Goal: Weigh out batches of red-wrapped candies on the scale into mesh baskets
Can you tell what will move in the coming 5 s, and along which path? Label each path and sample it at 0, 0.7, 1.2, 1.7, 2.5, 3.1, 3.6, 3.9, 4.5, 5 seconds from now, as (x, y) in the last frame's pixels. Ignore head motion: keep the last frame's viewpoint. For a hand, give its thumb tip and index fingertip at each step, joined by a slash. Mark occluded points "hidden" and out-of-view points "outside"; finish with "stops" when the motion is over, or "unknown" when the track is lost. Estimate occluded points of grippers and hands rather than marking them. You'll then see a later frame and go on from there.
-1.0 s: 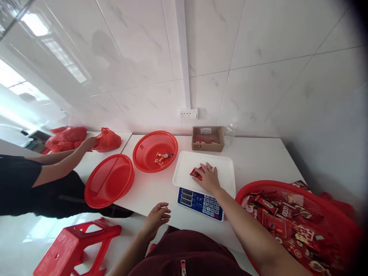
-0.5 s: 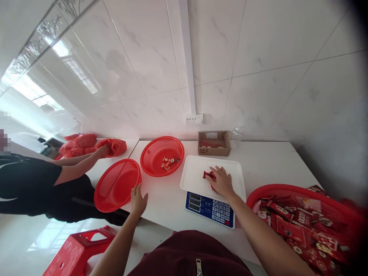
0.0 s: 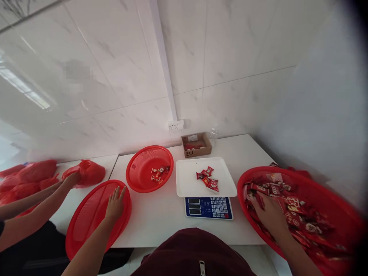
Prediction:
red mesh basket: (98, 219) (132, 210) (134, 207) (146, 204) (151, 206) stops
red mesh basket with a few candies: (149, 169) (149, 163) (129, 162) stops
handful of red-wrapped candies: (208, 179) (208, 179) (208, 179) (207, 176) (203, 165) (181, 209) stops
handful of red-wrapped candies: hidden hidden hidden hidden hidden hidden hidden hidden (283, 208) (215, 183)
left hand: (118, 203)/(124, 188) (135, 188)/(138, 179) (125, 180)/(123, 175) (126, 184)/(123, 177) (135, 199)/(128, 191) (154, 203)/(150, 190) (178, 198)/(175, 184) (192, 197)/(187, 182) (202, 204)/(196, 187) (169, 210)/(163, 194)
right hand: (252, 198)/(254, 192) (260, 218)/(262, 213) (261, 218)/(261, 214) (206, 184)/(209, 173) (198, 165)/(196, 166) (235, 187)/(239, 179) (256, 221)/(258, 206) (275, 212)/(275, 205) (271, 195)/(267, 185) (211, 179)/(213, 175)

